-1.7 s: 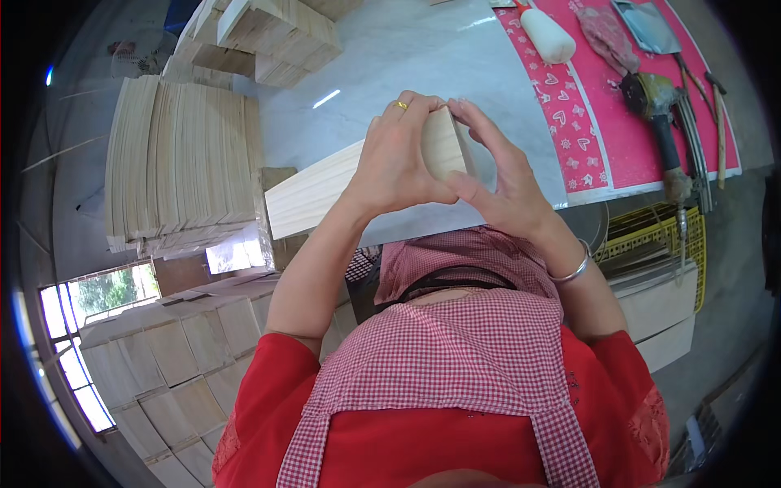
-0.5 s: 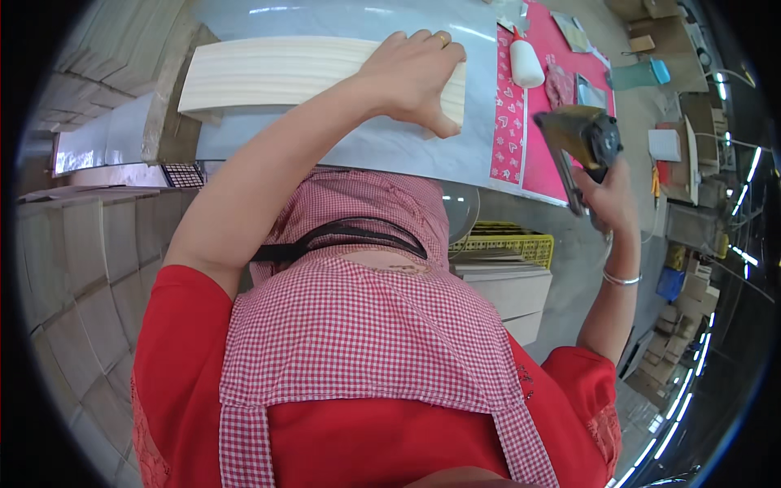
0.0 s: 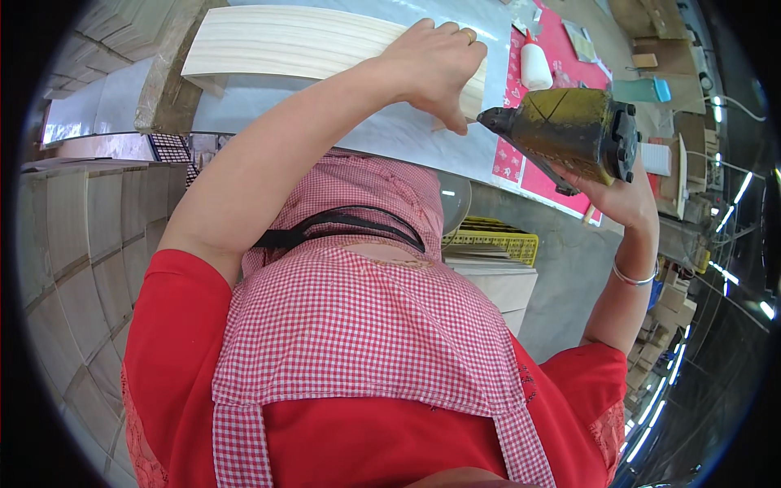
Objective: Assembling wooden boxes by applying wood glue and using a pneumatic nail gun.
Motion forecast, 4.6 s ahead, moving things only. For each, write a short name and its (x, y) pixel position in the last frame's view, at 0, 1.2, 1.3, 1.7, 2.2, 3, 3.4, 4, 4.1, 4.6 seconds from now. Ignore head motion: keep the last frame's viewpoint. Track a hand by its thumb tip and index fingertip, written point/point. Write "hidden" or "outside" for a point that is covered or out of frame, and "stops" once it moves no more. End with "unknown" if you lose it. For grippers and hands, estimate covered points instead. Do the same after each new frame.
wooden box frame (long board with two end pieces): hidden (332, 58) (332, 60) (331, 62) (350, 93) (351, 115) (420, 98) (425, 109) (424, 109) (428, 101)
yellow and black pneumatic nail gun: (567, 134) (564, 73) (562, 71) (573, 76) (573, 159) (571, 166) stops
white glue bottle with red nozzle: (535, 65) (535, 65) (535, 65) (535, 65) (535, 65) (549, 74) (492, 66) (382, 78) (382, 72) (394, 19)
right hand: (561, 170)/(567, 134) (557, 104)/(563, 76) (555, 103)/(561, 72) (560, 106)/(568, 78) (562, 185)/(583, 166) (542, 73)/(563, 81) (501, 84)/(530, 63) (390, 99)/(436, 45) (390, 92)/(437, 41) (399, 31)/outside

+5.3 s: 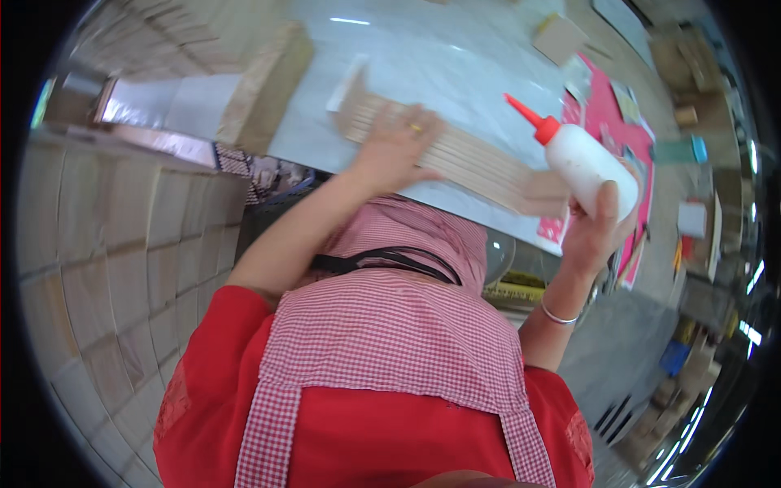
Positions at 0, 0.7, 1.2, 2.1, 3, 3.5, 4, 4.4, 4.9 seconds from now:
wooden box frame (long board with two end pieces): (451, 156) (429, 143) (430, 143) (438, 149) (469, 173) (469, 173) (469, 173) (469, 173) (531, 179)
long flat wooden board: hidden hidden hidden hidden hidden outside (496, 75) (469, 74) (419, 107)
white glue bottle with red nozzle: (586, 167) (620, 249) (632, 210) (598, 138) (584, 127) stops
left hand: (437, 174)/(439, 123) (405, 162)/(409, 108) (403, 164)/(408, 108) (414, 152)/(414, 93) unknown
right hand: (599, 179)/(612, 161) (612, 251)/(626, 236) (614, 204)/(634, 196) (582, 139)/(597, 150) (600, 171)/(608, 171) (633, 143)/(614, 118) (596, 175)/(592, 154) (588, 191)/(590, 168) (502, 207)/(539, 151)

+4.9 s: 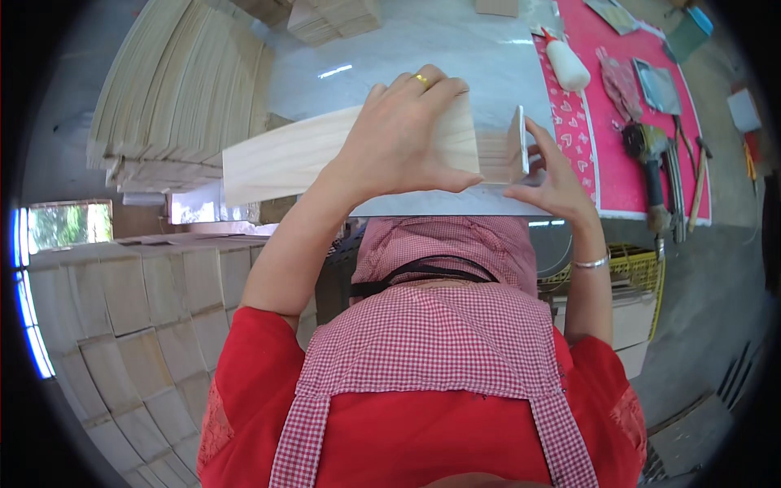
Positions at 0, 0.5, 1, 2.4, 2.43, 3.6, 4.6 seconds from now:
wooden box frame (long board with two end pieces): (494, 155) (475, 158) (477, 157) (472, 151) (473, 151) (470, 167) (346, 193)
long flat wooden board: (348, 149) (358, 157) (361, 153) (368, 151) (368, 150) (366, 161) (361, 149)
left hand: (460, 174)/(461, 90) (457, 186)/(460, 110) (458, 185)/(464, 109) (461, 184)/(460, 110) (461, 185)/(460, 111) (459, 193)/(461, 119) (485, 169)/(481, 99)
right hand: (510, 191)/(523, 117) (470, 194)/(475, 125) (468, 196)/(475, 125) (474, 241)/(483, 175) (475, 238)/(486, 172) (609, 88)/(619, 89) (667, 168)/(681, 161)

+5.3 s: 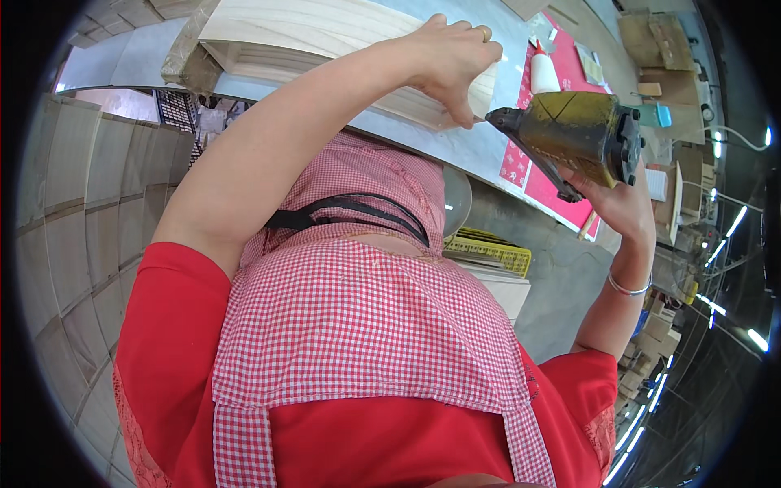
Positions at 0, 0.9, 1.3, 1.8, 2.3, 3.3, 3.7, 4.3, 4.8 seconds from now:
wooden box frame (long board with two end pieces): (299, 67) (301, 74) (301, 77) (324, 79) (422, 109) (414, 97) (412, 96) (403, 94) (411, 97)
long flat wooden board: (348, 30) (351, 33) (350, 34) (349, 38) (425, 62) (451, 70) (453, 70) (438, 63) (444, 67)
yellow and black pneumatic nail gun: (571, 137) (586, 41) (571, 9) (602, 22) (623, 153) outside outside outside outside
left hand: (458, 117)/(487, 58) (461, 118)/(469, 60) (459, 120)/(469, 62) (451, 143)/(470, 99) (417, 122)/(414, 76) (410, 21)/(409, 36) (416, 25)/(408, 36) (403, 104)/(408, 19) (409, 105)/(417, 24)
right hand: (565, 172)/(573, 138) (569, 121)/(580, 99) (564, 111)/(573, 89) (575, 119)/(583, 101) (603, 205)/(622, 179) (583, 110)/(583, 67) (543, 82)/(537, 25) (539, 82)/(536, 38) (534, 73)/(535, 43)

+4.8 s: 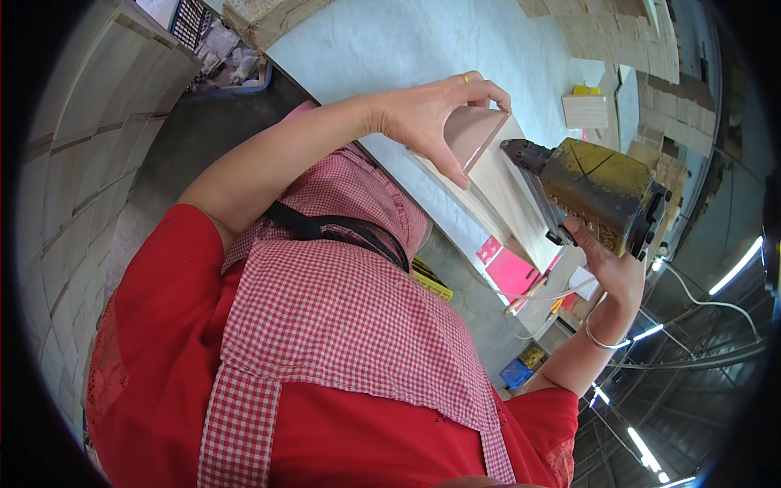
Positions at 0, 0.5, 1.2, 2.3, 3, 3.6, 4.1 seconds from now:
wooden box frame (long board with two end pieces): (476, 205) (476, 205) (479, 208) (479, 195) (500, 160) (485, 114) (586, 117)
long flat wooden board: (512, 189) (515, 190) (515, 197) (509, 196) (547, 151) (538, 112) (613, 158)
yellow and black pneumatic nail gun: (592, 192) (601, 165) (599, 192) (567, 224) (598, 280) (533, 247) (530, 256)
left hand: (454, 183)/(504, 111) (451, 183)/(501, 113) (455, 174)/(494, 106) (455, 148)/(482, 101) (460, 99)/(465, 69) (509, 47)/outside (685, 172)/(702, 116)
right hand: (566, 226)/(582, 202) (576, 203)/(598, 173) (571, 220)/(590, 196) (547, 255)/(569, 221) (588, 273)/(589, 275) (513, 243)/(531, 245) (510, 285)/(508, 289)

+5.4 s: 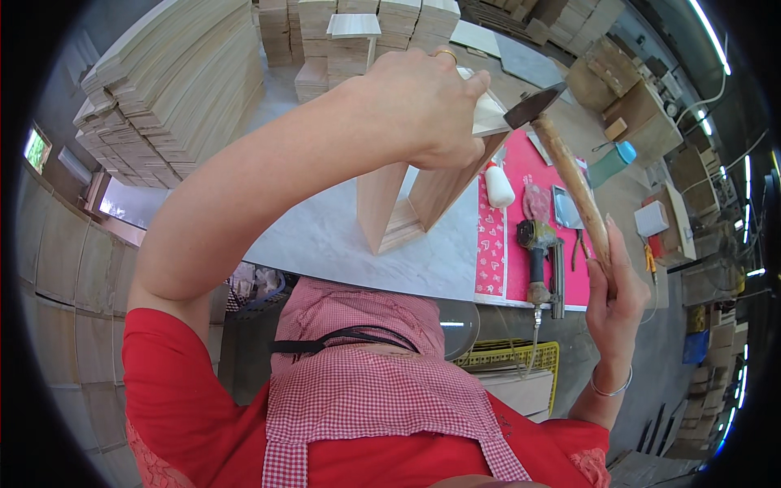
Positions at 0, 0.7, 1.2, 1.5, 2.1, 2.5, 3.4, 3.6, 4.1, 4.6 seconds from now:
wooden box frame (long board with two end pieces): (415, 183) (368, 153) (341, 190) (367, 232) (377, 232) stops
long flat wooden board: (449, 183) (421, 144) (359, 152) (374, 203) (384, 198) (384, 198) (352, 185) (337, 183) (362, 199) (376, 202)
white glue bottle with red nozzle: (497, 184) (497, 184) (497, 184) (497, 184) (519, 175) (371, 237) (333, 211) (337, 196) (349, 186) (358, 181)
small hammer with wooden handle: (574, 177) (636, 201) (596, 288) (591, 281) stops
left hand: (460, 129)/(467, 72) (398, 81)/(401, 35) (251, 122)/(249, 143) (285, 184)/(281, 196) (327, 256)/(319, 269) (371, 299)/(373, 286) (366, 298)/(365, 284) stops
right hand: (595, 265)/(607, 221) (616, 260)/(623, 244) (591, 299)/(594, 307) (555, 217)/(566, 211) (517, 180)/(537, 178) (393, 241)/(418, 204) (350, 217)/(372, 182) (353, 197)/(375, 168) (362, 185)/(386, 161) (367, 180)/(389, 161)

